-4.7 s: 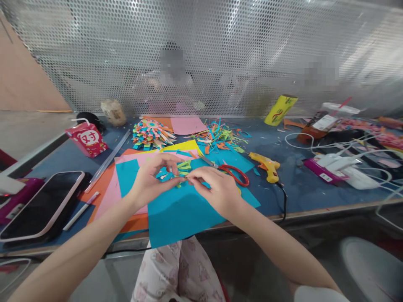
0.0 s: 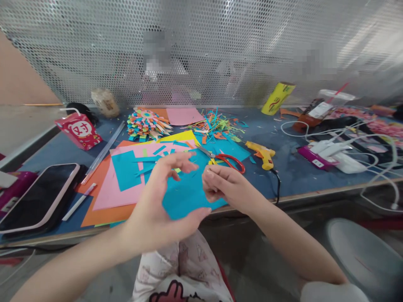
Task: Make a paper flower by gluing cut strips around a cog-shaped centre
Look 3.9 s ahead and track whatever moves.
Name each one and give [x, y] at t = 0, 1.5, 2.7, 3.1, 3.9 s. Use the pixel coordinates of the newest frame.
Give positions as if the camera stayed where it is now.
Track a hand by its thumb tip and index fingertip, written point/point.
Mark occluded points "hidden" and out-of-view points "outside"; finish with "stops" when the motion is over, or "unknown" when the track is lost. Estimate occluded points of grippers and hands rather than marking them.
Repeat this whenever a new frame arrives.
left hand: [200, 210]/[189, 168] [205, 166]/[198, 144] [203, 160]/[206, 145] [214, 164]/[222, 147] [222, 183]/[213, 150]
right hand: [204, 171]/[215, 187] [239, 148]/[210, 160] [247, 159]/[238, 155] [217, 172]/[210, 154] [221, 171]/[219, 165]

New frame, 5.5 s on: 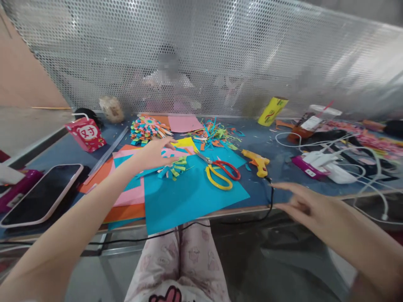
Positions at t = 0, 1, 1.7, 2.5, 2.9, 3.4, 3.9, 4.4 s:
blue and green paper flower with cog-shaped centre: [173, 168] [173, 168] [173, 168] [173, 168] [173, 168] [176, 164] [157, 148] [141, 140]
left hand: [180, 159]/[178, 143] [227, 186]/[225, 171] [260, 215]/[269, 188] [259, 231]/[293, 227] [229, 235]/[239, 227] [177, 173]/[181, 167] [147, 132]/[145, 125] [129, 123]/[125, 118]
right hand: [274, 204]/[265, 188] [220, 158]/[210, 163] [316, 145]/[300, 151] [283, 175]/[274, 181] [243, 173]/[240, 171] [194, 173]/[186, 163] [188, 168]/[184, 153] [192, 166]/[185, 159]

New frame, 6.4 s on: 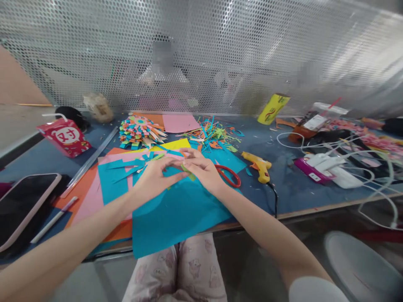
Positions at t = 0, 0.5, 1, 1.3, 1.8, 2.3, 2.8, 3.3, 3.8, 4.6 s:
blue and green paper flower with cog-shaped centre: [151, 161] hidden hidden hidden [143, 164] stops
scissors with red and yellow handles: [218, 171] [209, 170] [210, 170] [211, 167] [189, 169] [182, 171] stops
light green paper strip: [186, 169] [176, 163] [172, 161] [167, 155] [151, 140] [152, 143] [152, 143] [153, 144] [151, 143] [156, 147]
left hand: [187, 172]/[185, 167] [175, 162]/[174, 162] [174, 162]/[169, 161] [168, 156]/[162, 155] [150, 143]/[145, 142] [150, 144]/[145, 143] [152, 145]/[146, 144] [151, 145]/[147, 144] [151, 145]/[146, 145] [156, 148]/[153, 149]
right hand: [182, 162]/[174, 164] [221, 178]/[226, 174] [226, 184]/[224, 176] [223, 177]/[223, 172] [184, 186]/[199, 182] [179, 188]/[190, 185] stops

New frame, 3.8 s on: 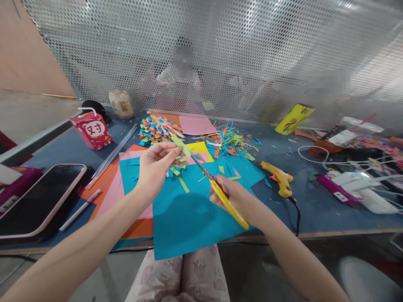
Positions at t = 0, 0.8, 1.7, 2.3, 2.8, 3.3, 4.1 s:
scissors with red and yellow handles: [212, 179] [212, 178] [214, 180] [215, 181] [216, 182] [232, 165] [231, 179]
light green paper strip: [182, 146] [186, 150] [188, 154] [191, 156] [194, 160] [184, 155] [190, 162]
left hand: [184, 147]/[176, 146] [189, 151]/[182, 151] [190, 154]/[177, 147] [192, 156]/[179, 148] [198, 161]/[182, 151] [191, 156]/[182, 154] [194, 160]/[188, 160]
right hand: [201, 196]/[214, 194] [203, 194]/[214, 193] [205, 196]/[217, 195] [204, 197]/[220, 195] [206, 197]/[221, 196] [223, 175]/[239, 172] [265, 174]/[279, 182]

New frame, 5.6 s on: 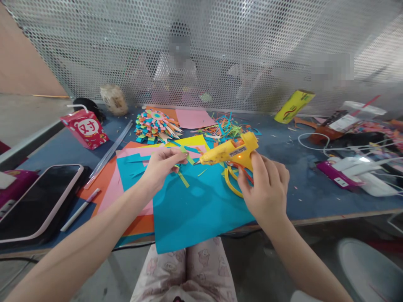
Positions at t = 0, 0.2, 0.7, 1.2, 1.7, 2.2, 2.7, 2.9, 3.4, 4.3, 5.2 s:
blue and green paper flower with cog-shaped centre: [176, 168] [176, 168] [176, 168] [176, 168] [176, 168] [174, 159] [170, 150] [166, 143] [180, 142] [189, 150] [202, 157]
yellow hot glue gun: [234, 150] [234, 150] [235, 150] [244, 145] [261, 152] [276, 167] stops
light green paper strip: [188, 158] [188, 158] [188, 158] [190, 155] [191, 156] [193, 150] [211, 130] [214, 130] [200, 152] [207, 163] [196, 174]
left hand: [191, 154]/[184, 157] [191, 154]/[184, 158] [191, 154]/[184, 158] [190, 150]/[185, 155] [193, 154]/[182, 140] [184, 171]/[183, 141] [167, 155]/[168, 156] [152, 130]/[153, 130] [158, 134]/[159, 133] [181, 154]/[180, 148] [184, 165]/[196, 167]
right hand: [241, 170]/[249, 149] [242, 170]/[248, 148] [243, 169]/[250, 148] [248, 165]/[259, 149] [237, 157]/[241, 150] [194, 146]/[193, 149] [210, 133]/[211, 137] [214, 129]/[215, 134] [202, 143]/[201, 144] [212, 150]/[209, 154] [214, 163]/[212, 165]

